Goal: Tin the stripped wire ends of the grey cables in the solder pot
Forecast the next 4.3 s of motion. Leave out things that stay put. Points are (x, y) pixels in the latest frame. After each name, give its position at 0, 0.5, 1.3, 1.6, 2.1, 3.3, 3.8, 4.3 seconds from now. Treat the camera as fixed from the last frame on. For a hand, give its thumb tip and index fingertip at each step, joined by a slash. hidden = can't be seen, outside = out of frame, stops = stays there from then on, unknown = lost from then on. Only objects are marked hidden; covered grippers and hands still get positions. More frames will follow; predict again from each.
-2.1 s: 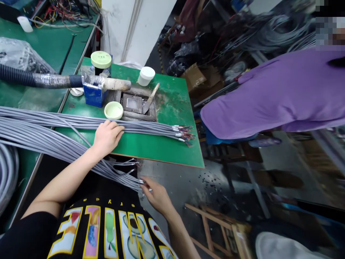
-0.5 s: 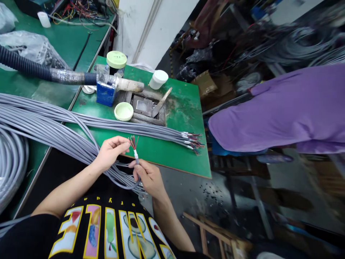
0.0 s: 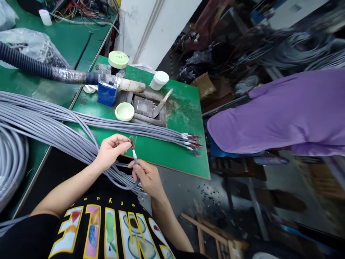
left hand: (132, 143)/(128, 144) (131, 142)/(128, 145) (130, 141)/(128, 140) (132, 142)/(128, 142) (135, 141)/(130, 140) (128, 143)/(126, 144) (126, 139)/(123, 142) (130, 141)/(127, 139)
right hand: (133, 164)/(126, 169) (135, 163)/(129, 170) (133, 162)/(127, 170) (133, 161)/(126, 169) (133, 161)/(127, 168) (127, 167)/(123, 175) (125, 161)/(121, 169) (127, 160)/(122, 168)

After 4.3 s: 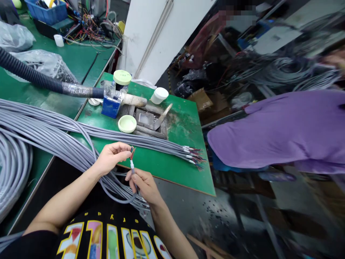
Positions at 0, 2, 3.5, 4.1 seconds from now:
grey cable with stripped wire ends: (91, 143) (98, 150) (120, 144) (121, 145)
left hand: (134, 153)/(131, 151) (74, 237)/(95, 230) (126, 158)/(123, 162) (125, 158)/(123, 162)
right hand: (131, 173)/(125, 181) (128, 123)/(129, 126) (150, 121)/(150, 124) (153, 120)/(153, 124)

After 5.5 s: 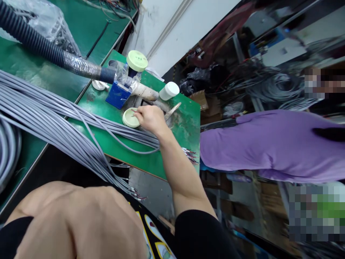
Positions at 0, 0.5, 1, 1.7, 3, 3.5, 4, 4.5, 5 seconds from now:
grey cable with stripped wire ends: (115, 137) (118, 136) (118, 136) (109, 138) (107, 144) (104, 138) (98, 138) (100, 141) (102, 141)
right hand: (136, 113)/(136, 115) (156, 115)/(155, 118) (155, 116)/(154, 119) (157, 141)/(157, 153) (155, 165)/(156, 176) (155, 158)/(152, 164) (155, 163)/(149, 168) (152, 159)/(145, 156) (170, 152)/(168, 156)

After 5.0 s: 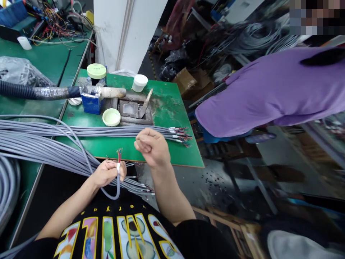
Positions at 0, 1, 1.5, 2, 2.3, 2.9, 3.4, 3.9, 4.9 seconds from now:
grey cable with stripped wire ends: (82, 148) (79, 145) (86, 147) (93, 136) (93, 138) (92, 141) (94, 128) (92, 122) (82, 140)
left hand: (119, 170)/(122, 179) (119, 156)/(123, 159) (117, 182)/(119, 170) unknown
right hand: (137, 138)/(138, 142) (128, 148)/(124, 149) (132, 134)/(126, 129) (119, 107)/(120, 109) (115, 109)/(116, 111) (111, 110)/(112, 113) (132, 93)/(131, 96) (138, 93)/(136, 95) (138, 156)/(137, 150)

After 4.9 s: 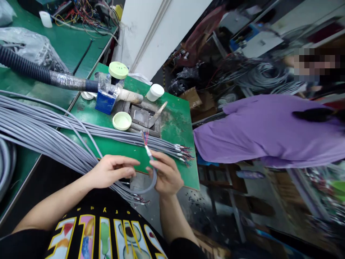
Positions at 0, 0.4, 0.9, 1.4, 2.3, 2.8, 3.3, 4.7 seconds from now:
left hand: (135, 172)/(141, 167) (135, 162)/(135, 163) (142, 167)/(131, 166) (140, 165)/(127, 167) (134, 159)/(123, 168) (135, 160)/(125, 168) (140, 160)/(127, 167) (137, 159)/(123, 166)
right hand: (146, 167)/(148, 162) (138, 177)/(135, 173) (135, 170)/(129, 175) (133, 169)/(128, 177) (130, 171)/(121, 173) (131, 172)/(122, 173) (132, 171)/(122, 174) (130, 172)/(122, 176)

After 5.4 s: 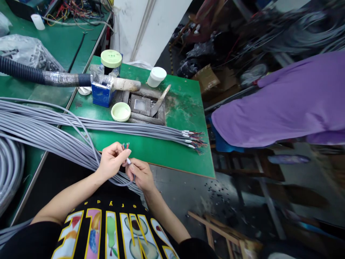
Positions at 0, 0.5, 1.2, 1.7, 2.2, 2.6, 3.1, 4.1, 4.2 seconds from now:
grey cable with stripped wire ends: (88, 137) (90, 139) (105, 126) hidden hidden hidden hidden hidden hidden
grey cable with stripped wire ends: hidden hidden hidden hidden (143, 156) (129, 166) (133, 163) stops
left hand: (134, 149)/(120, 157) (137, 152)/(125, 159) (126, 129)/(125, 126) (124, 132)/(123, 131) (132, 159)/(132, 153) (135, 158)/(126, 161) (133, 150)/(129, 148) (131, 148)/(125, 150) (130, 146)/(125, 149)
right hand: (129, 164)/(123, 169) (131, 166)/(125, 170) (131, 183)/(129, 184) (119, 166)/(114, 164) (136, 160)/(130, 160) (122, 172)/(119, 176) (132, 165)/(125, 175) (130, 166)/(126, 177) (130, 165)/(127, 168)

